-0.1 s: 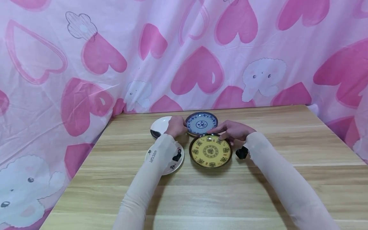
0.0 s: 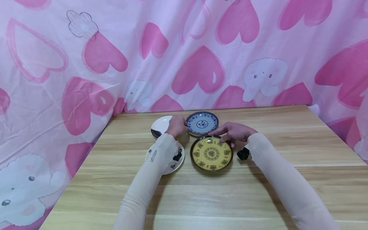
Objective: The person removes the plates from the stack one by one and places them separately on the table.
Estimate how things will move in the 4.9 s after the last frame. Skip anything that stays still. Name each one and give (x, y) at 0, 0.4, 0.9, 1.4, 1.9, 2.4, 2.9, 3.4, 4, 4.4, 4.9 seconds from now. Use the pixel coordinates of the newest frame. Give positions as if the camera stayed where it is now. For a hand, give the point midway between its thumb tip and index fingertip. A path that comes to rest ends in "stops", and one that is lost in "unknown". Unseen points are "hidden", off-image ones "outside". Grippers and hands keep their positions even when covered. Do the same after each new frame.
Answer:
right hand: (215, 139) (215, 140) (214, 141) (214, 143) (213, 143) (212, 142) (214, 135) (217, 120) stops

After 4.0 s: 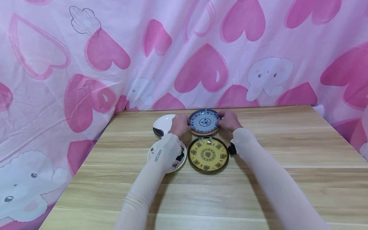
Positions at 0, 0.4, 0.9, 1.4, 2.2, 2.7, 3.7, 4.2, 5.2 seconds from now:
blue and white patterned plate: (205, 121) (205, 121) (206, 121) (207, 121) (208, 121) (209, 120) (211, 121) (213, 121) (216, 120)
right hand: (218, 119) (218, 120) (220, 119) (221, 118) (223, 118) (224, 117) (226, 116) (228, 116) (231, 115)

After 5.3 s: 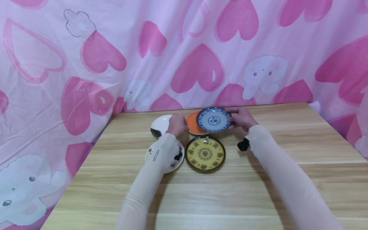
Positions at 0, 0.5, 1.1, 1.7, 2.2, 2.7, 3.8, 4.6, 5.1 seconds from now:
blue and white patterned plate: (214, 119) (216, 120) (218, 119) (221, 119) (223, 118) (224, 118) (228, 118) (232, 119) (234, 119)
right hand: (229, 114) (231, 114) (233, 114) (236, 114) (238, 113) (240, 114) (244, 115) (248, 115) (251, 116)

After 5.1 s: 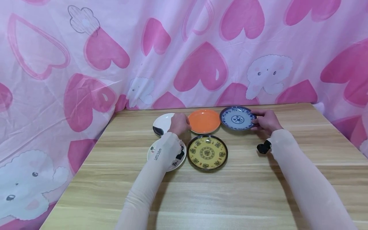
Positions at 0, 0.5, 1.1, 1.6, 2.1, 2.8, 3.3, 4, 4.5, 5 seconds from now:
right hand: (255, 116) (255, 116) (254, 117) (253, 118) (253, 117) (228, 115) (219, 117) (221, 118) (222, 118) (226, 116)

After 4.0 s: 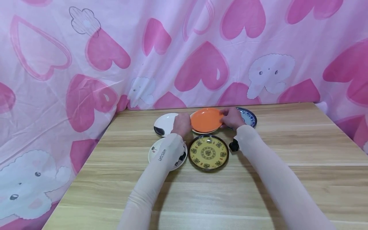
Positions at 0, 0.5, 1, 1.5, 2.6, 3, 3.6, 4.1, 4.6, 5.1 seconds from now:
orange plate: (207, 119) (208, 119) (211, 117) (214, 116) (221, 121) (224, 123) (228, 127) (231, 129) (234, 134) (239, 138)
right hand: (222, 118) (223, 118) (227, 116) (230, 114) (237, 118) (238, 119) (243, 122) (245, 124) (247, 126) (249, 129)

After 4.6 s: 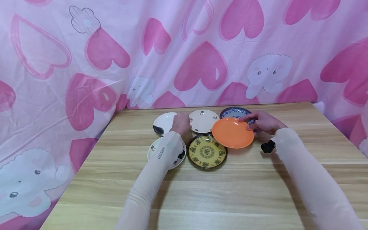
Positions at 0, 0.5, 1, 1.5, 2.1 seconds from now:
orange plate: (233, 133) (237, 137) (242, 142) (247, 145) (250, 149)
right hand: (245, 126) (248, 128) (250, 131) (254, 134) (257, 138)

